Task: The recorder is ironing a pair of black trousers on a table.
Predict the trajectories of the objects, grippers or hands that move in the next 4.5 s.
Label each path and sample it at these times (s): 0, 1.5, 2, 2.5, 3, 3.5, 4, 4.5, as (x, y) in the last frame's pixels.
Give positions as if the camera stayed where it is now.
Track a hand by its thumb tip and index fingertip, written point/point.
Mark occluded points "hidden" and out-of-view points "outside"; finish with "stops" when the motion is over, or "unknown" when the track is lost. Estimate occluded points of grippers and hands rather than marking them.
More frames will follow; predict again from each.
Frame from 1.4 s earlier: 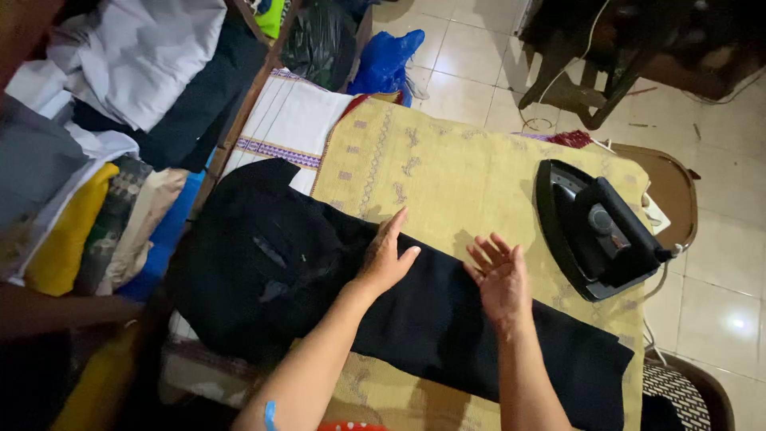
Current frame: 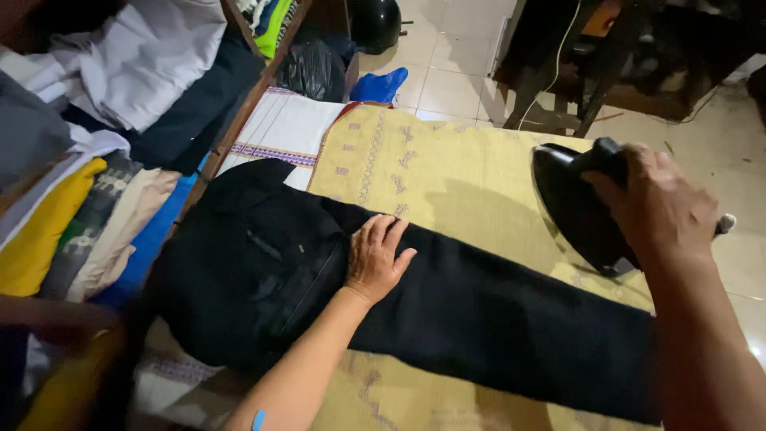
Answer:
black clothes iron: (598, 210) (593, 331) (474, 259) (540, 298) (576, 315) (476, 291) (581, 330) (544, 319)
left hand: (413, 251)/(403, 221) (379, 271)/(372, 240) (395, 250)/(395, 228) (381, 256)/(382, 226) (385, 257)/(381, 225) (384, 257)/(383, 224) (386, 255)/(383, 223) (384, 260)/(378, 228)
right hand: (594, 178)/(634, 148) (572, 305)/(608, 296) (457, 242)/(492, 224) (526, 280)/(555, 265) (564, 296)/(591, 282) (459, 276)/(484, 259) (571, 311)/(601, 298) (534, 308)/(565, 295)

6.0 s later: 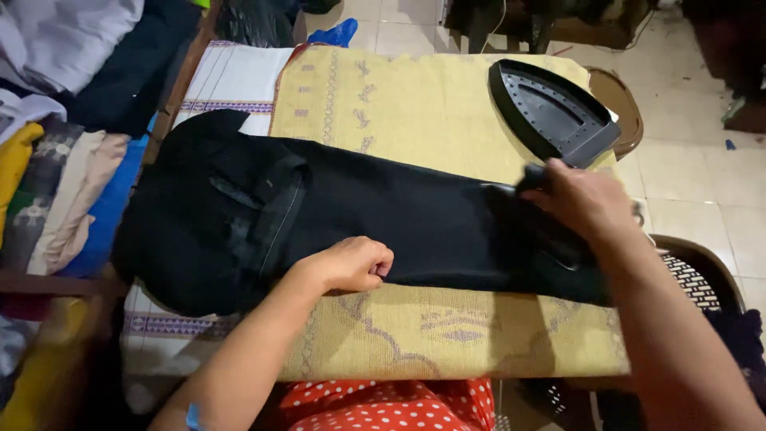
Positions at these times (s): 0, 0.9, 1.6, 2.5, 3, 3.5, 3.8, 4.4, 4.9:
black clothes iron: (545, 218) (559, 212) (559, 206) (587, 209) (514, 211) (590, 221) (591, 216) (540, 203) (581, 208)
left hand: (376, 282)/(373, 277) (393, 195)/(385, 160) (378, 208)/(375, 176) (375, 202)/(372, 174) (371, 205)/(367, 178) (373, 205)/(370, 178) (381, 196)/(376, 170) (395, 181)/(387, 149) (391, 186)/(382, 152)
right hand: (529, 195)/(558, 180) (548, 193)/(577, 175) (545, 185)/(580, 172) (572, 185)/(602, 171) (506, 191)/(534, 173) (576, 197)/(608, 187) (570, 196)/(599, 187) (526, 187)/(559, 170) (563, 194)/(589, 169)

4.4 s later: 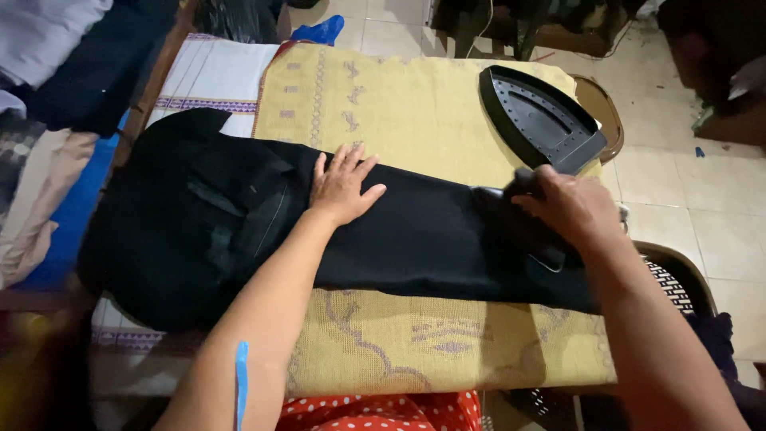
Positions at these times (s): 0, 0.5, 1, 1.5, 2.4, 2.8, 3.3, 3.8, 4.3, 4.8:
black clothes iron: (531, 219) (572, 227) (519, 230) (569, 145) (550, 123) stops
left hand: (384, 190)/(376, 156) (380, 197)/(370, 161) (383, 283)/(381, 271) (387, 247)/(387, 216) (386, 250)/(387, 213) (378, 262)/(378, 238) (369, 270)/(365, 264) (359, 283)/(357, 271) (350, 235)/(349, 229) (344, 273)/(352, 260)
right hand: (517, 202)/(551, 186) (555, 212)/(582, 187) (504, 209)/(536, 189) (559, 125)/(585, 95) (547, 98)/(580, 73) (524, 272)/(534, 252) (562, 301)/(565, 279) (587, 290)/(582, 279) (623, 210)/(625, 218) (603, 287)/(591, 269)

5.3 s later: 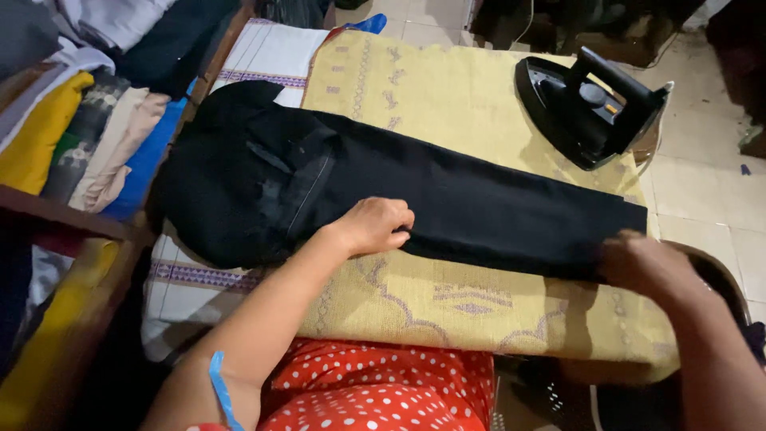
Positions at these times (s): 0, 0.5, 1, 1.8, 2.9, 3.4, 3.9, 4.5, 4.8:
left hand: (403, 235)/(403, 228) (391, 214)/(398, 209) (385, 215)/(393, 213) (417, 249)/(416, 236) (430, 204)/(418, 164) (431, 239)/(431, 217) (431, 225)/(431, 220) (406, 165)/(410, 160) (419, 216)/(421, 217)
right hand: (604, 271)/(597, 263) (621, 248)/(619, 235) (628, 235)/(637, 239) (566, 272)/(579, 264) (505, 223)/(515, 188) (525, 252)/(533, 203) (602, 265)/(600, 250) (664, 136)/(680, 142) (648, 222)/(647, 208)

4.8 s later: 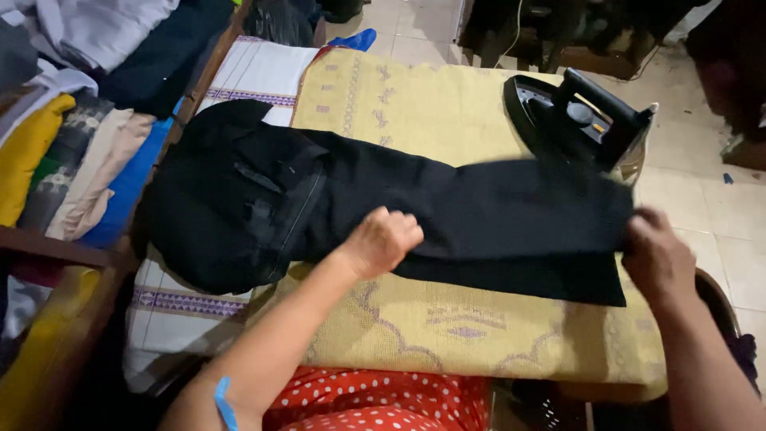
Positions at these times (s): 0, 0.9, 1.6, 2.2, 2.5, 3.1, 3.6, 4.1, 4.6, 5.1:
black clothes iron: (578, 122) (578, 122) (578, 122) (562, 130) (563, 134) (555, 133) (465, 240) (514, 254) (569, 259) (462, 244)
left hand: (405, 239)/(407, 240) (402, 235)/(397, 219) (391, 224)/(385, 185) (393, 223)/(387, 184) (392, 222)/(386, 182) (389, 223)/(384, 185) (376, 211)/(377, 183) (375, 207)/(372, 177) stops
right hand: (631, 238)/(629, 224) (551, 254)/(561, 234) (498, 232)/(507, 196) (533, 109)/(554, 85) (556, 99)/(579, 85) (534, 112)/(572, 102) (446, 226)/(477, 209) (502, 232)/(537, 225) (556, 234)/(592, 229) (447, 224)/(478, 213)

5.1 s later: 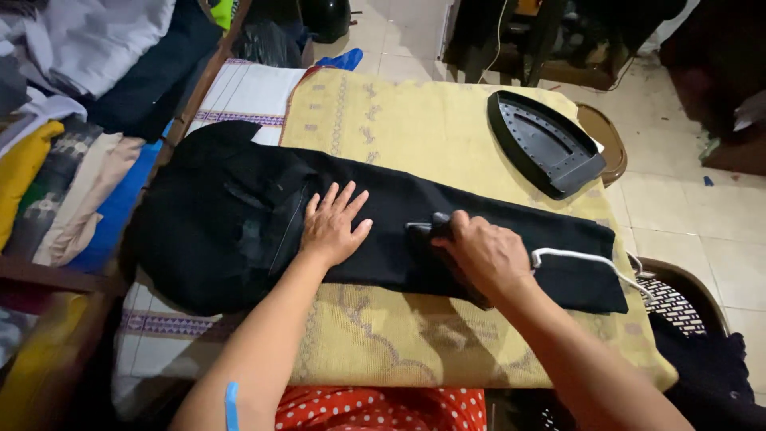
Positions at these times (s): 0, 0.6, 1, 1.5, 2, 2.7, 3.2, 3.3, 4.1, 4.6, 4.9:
black clothes iron: (457, 257) (585, 256) (609, 256) (511, 256) (504, 261) (526, 246) (528, 242) (537, 255) (558, 250) (561, 259) (561, 256)
right hand: (442, 237)/(472, 225) (570, 218)/(608, 217) (603, 218)/(642, 224) (491, 232)/(528, 227) (487, 228)/(523, 226) (512, 205)/(548, 208) (516, 203)/(551, 205) (525, 215)/(560, 212) (550, 209)/(583, 208) (552, 219)/(589, 215) (553, 216)/(585, 215)

